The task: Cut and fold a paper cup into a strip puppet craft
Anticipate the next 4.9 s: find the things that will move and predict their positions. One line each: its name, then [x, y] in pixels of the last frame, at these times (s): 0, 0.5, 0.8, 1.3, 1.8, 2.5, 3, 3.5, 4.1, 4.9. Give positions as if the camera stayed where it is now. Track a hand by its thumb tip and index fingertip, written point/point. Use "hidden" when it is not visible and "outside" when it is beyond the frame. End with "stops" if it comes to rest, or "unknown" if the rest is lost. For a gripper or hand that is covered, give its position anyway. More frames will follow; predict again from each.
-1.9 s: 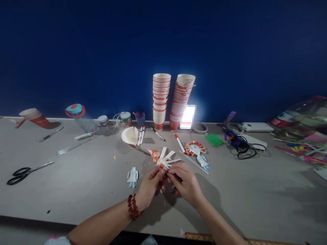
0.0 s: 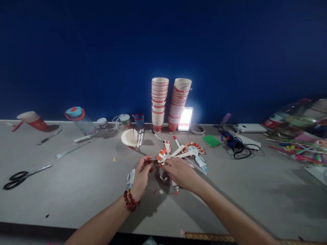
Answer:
paper cup puppet with radial strips and red body: [168, 158] [170, 153] [171, 152] [168, 154] [159, 157] [160, 158] [160, 158] [163, 160] [163, 164] [159, 158]
left hand: [152, 163]/[152, 158] [152, 162]/[152, 159] [152, 162]/[153, 158] [156, 161]/[154, 158] [151, 155]/[158, 161] [145, 155]/[152, 156] [147, 157]/[150, 157] [149, 156]/[156, 156] [158, 160]/[160, 160] [154, 157]/[160, 156]
right hand: [169, 172]/[164, 170] [167, 164]/[164, 166] [168, 163]/[166, 164] [171, 168]/[167, 168] [161, 175]/[157, 177] [192, 161]/[189, 161] [190, 154]/[179, 150] [174, 161]/[173, 158] [198, 145]/[195, 144] [154, 182]/[151, 181]

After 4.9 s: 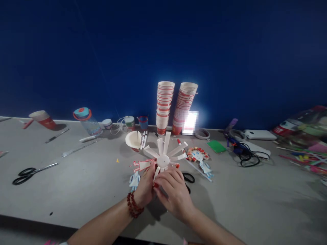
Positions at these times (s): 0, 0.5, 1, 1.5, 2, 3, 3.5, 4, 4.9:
left hand: [157, 160]/[163, 159] [154, 158]/[162, 160] [159, 162]/[163, 164] [165, 171]/[165, 176] [166, 171]/[163, 177] [164, 170]/[163, 175] stops
right hand: [157, 186]/[155, 185] [157, 190]/[154, 191] [161, 183]/[159, 185] [168, 178]/[164, 178] [167, 176]/[164, 177] stops

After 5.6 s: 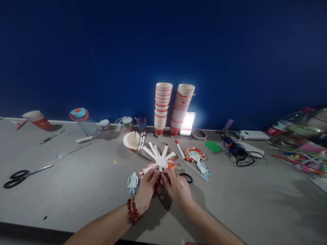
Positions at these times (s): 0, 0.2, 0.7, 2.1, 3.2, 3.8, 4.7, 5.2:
left hand: [160, 170]/[160, 179] [160, 170]/[160, 179] [160, 170]/[161, 177] [159, 169]/[160, 177] [166, 177]/[166, 182] [168, 180]/[169, 179] [172, 183]/[170, 180] [172, 185]/[171, 181]
right hand: [164, 173]/[164, 176] [163, 176]/[161, 176] [165, 177]/[162, 176] [168, 183]/[163, 179] [167, 184]/[165, 184] [171, 186]/[169, 187] [170, 186]/[169, 189] [172, 187]/[171, 190]

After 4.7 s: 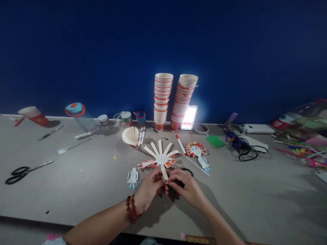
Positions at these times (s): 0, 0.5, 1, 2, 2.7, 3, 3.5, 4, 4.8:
left hand: [172, 179]/[170, 175] [172, 181]/[171, 176] [171, 179]/[169, 173] [170, 176]/[170, 176] [169, 175]/[165, 176] [170, 177]/[166, 175] [168, 175]/[165, 176] stops
right hand: [170, 182]/[169, 184] [172, 183]/[171, 185] [169, 179]/[169, 181] [169, 181]/[167, 184] [169, 177]/[170, 182] [170, 176]/[170, 180] [169, 176]/[169, 181] [170, 175]/[170, 180] [171, 176]/[167, 177]

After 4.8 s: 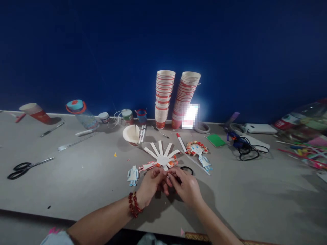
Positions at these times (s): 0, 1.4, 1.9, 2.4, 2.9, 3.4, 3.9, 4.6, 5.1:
left hand: [168, 170]/[168, 178] [168, 170]/[168, 178] [166, 168]/[168, 176] [169, 170]/[169, 176] [167, 169]/[168, 177] [166, 170]/[165, 176] [161, 166]/[169, 175] [170, 174]/[168, 178] [171, 176]/[167, 179]
right hand: [171, 174]/[168, 175] [171, 174]/[167, 175] [171, 174]/[166, 175] [172, 174]/[167, 173] [173, 177]/[166, 174] [177, 176]/[174, 168] [171, 176]/[169, 171] [176, 188]/[168, 186] [176, 191]/[167, 191]

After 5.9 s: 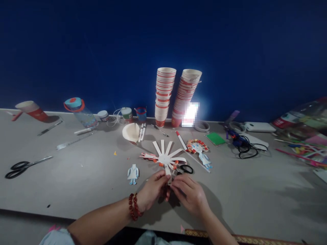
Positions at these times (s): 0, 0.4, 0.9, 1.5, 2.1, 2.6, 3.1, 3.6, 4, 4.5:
left hand: [173, 176]/[171, 182] [175, 178]/[169, 183] [172, 174]/[167, 179] [169, 171]/[164, 176] [169, 171]/[165, 176] [170, 171]/[167, 178] [170, 171]/[168, 178] [168, 168]/[168, 181] [169, 169]/[168, 176] [169, 169]/[169, 176]
right hand: [176, 185]/[171, 187] [175, 183]/[173, 186] [170, 178]/[172, 179] [171, 173]/[171, 177] [170, 174]/[169, 177] [170, 171]/[171, 174] [171, 172]/[170, 176] stops

